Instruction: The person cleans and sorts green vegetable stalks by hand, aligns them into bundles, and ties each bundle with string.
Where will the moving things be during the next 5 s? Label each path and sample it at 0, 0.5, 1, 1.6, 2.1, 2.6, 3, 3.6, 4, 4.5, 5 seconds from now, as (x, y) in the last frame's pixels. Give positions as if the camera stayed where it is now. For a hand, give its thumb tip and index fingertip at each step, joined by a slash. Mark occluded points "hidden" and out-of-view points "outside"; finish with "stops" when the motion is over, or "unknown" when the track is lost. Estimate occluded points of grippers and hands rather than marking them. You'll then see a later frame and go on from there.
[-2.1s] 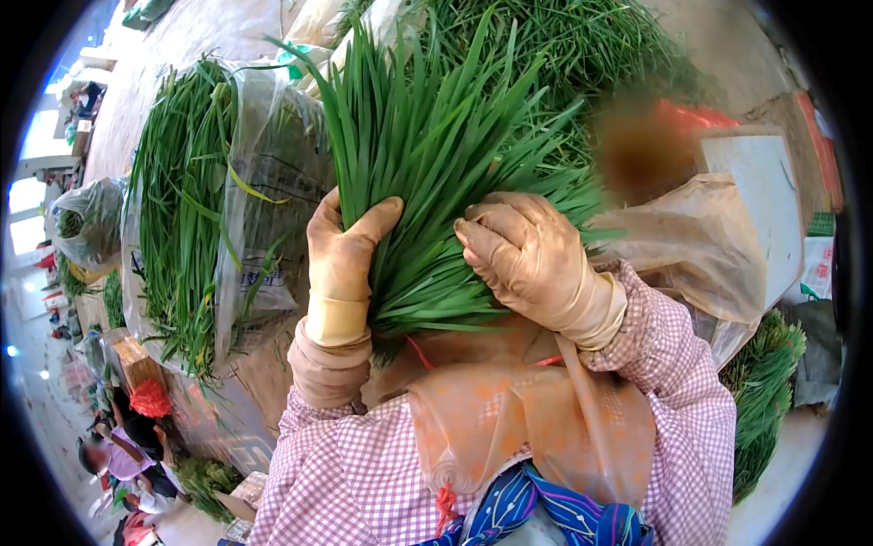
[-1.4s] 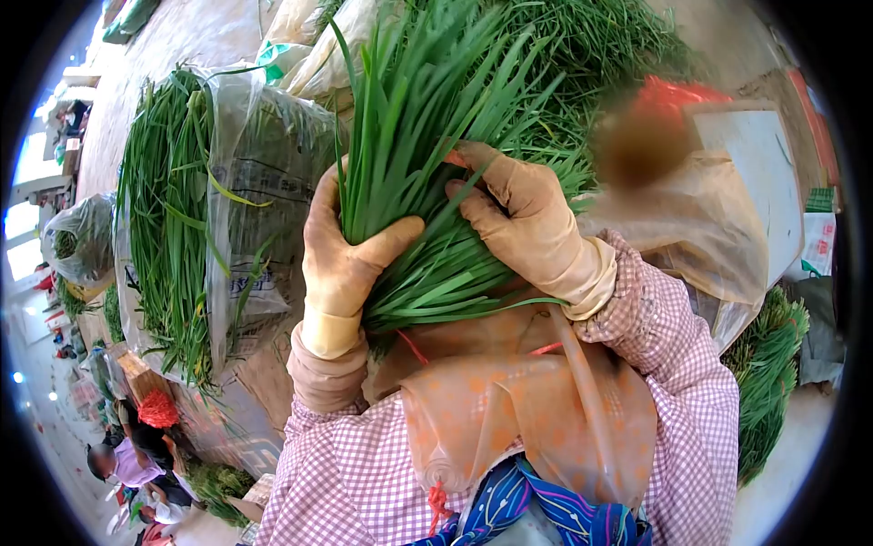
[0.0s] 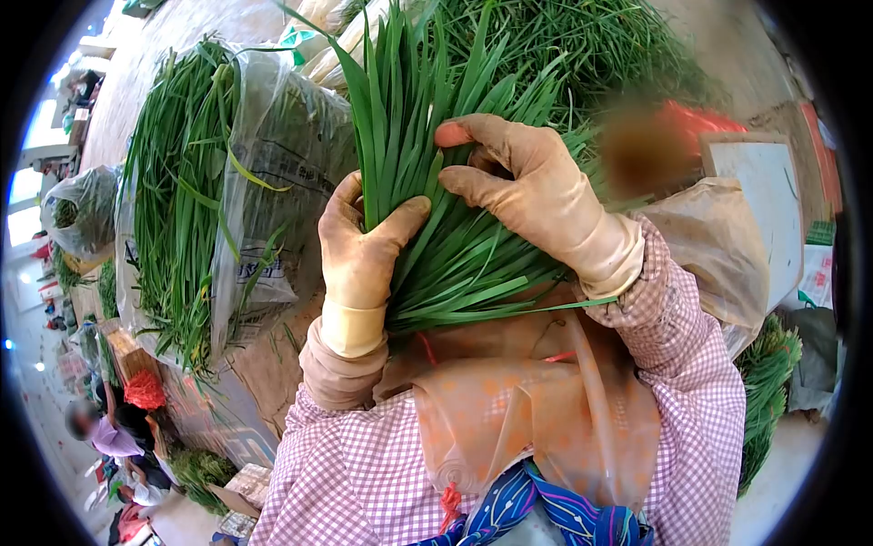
bunch of green chives: (423, 198) (453, 191) (455, 194) (604, 257) (554, 211) (543, 192) (561, 205) (531, 190) (524, 188) (526, 176) (523, 171)
left hand: (420, 197)/(401, 171) (422, 210)/(399, 176) (406, 216)/(384, 186) (518, 430)/(530, 325) (453, 325)/(460, 185) (467, 309)/(440, 174) (478, 301)/(454, 207) (465, 298)/(426, 167) (465, 298)/(420, 167) (463, 297)/(421, 169) (486, 295)/(425, 167)
right hand: (451, 176)/(444, 147) (506, 157)/(508, 163) (561, 273)/(572, 205) (688, 165)/(698, 128) (664, 118)/(663, 105) (784, 247)/(772, 239) (555, 315)/(543, 290) (577, 264)/(587, 253) (568, 267)/(575, 246) (544, 237)/(547, 217) (528, 241)/(532, 191)

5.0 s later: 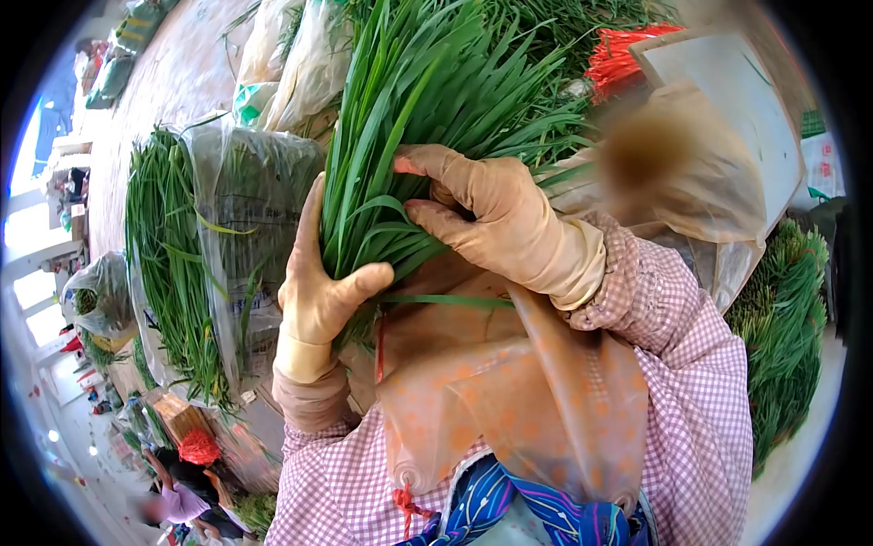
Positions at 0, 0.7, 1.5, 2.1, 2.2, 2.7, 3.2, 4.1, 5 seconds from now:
bunch of green chives: (396, 150) (385, 166) (420, 158) (442, 181) (437, 172) (472, 167) (483, 181) (482, 189) (469, 187)
left hand: (396, 273)/(328, 179) (347, 205)/(335, 181) (411, 272)/(341, 201) (436, 299)/(399, 230) (430, 316)/(392, 237) (409, 213)/(441, 189) (436, 244)/(452, 207) (451, 256)/(466, 219) (442, 248)/(453, 205)
right hand: (418, 212)/(402, 165) (427, 197)/(422, 154) (449, 223)/(430, 216) (525, 173)/(526, 129) (480, 221)/(465, 187) (488, 231)/(473, 208) (615, 97)/(603, 92) (543, 129)/(544, 128) (521, 248)/(533, 230)

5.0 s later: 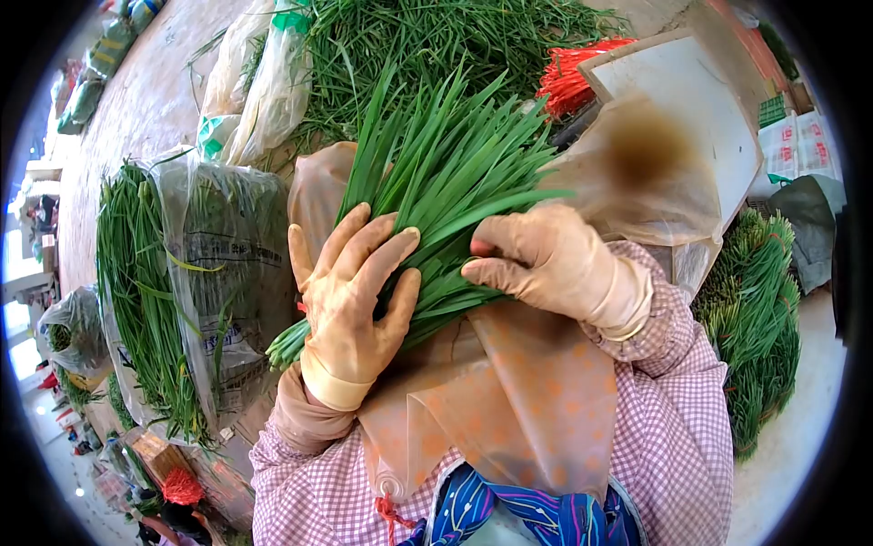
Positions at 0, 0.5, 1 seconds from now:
right hand: (475, 272)/(487, 254) (537, 170)/(541, 182) (492, 236)/(493, 208)

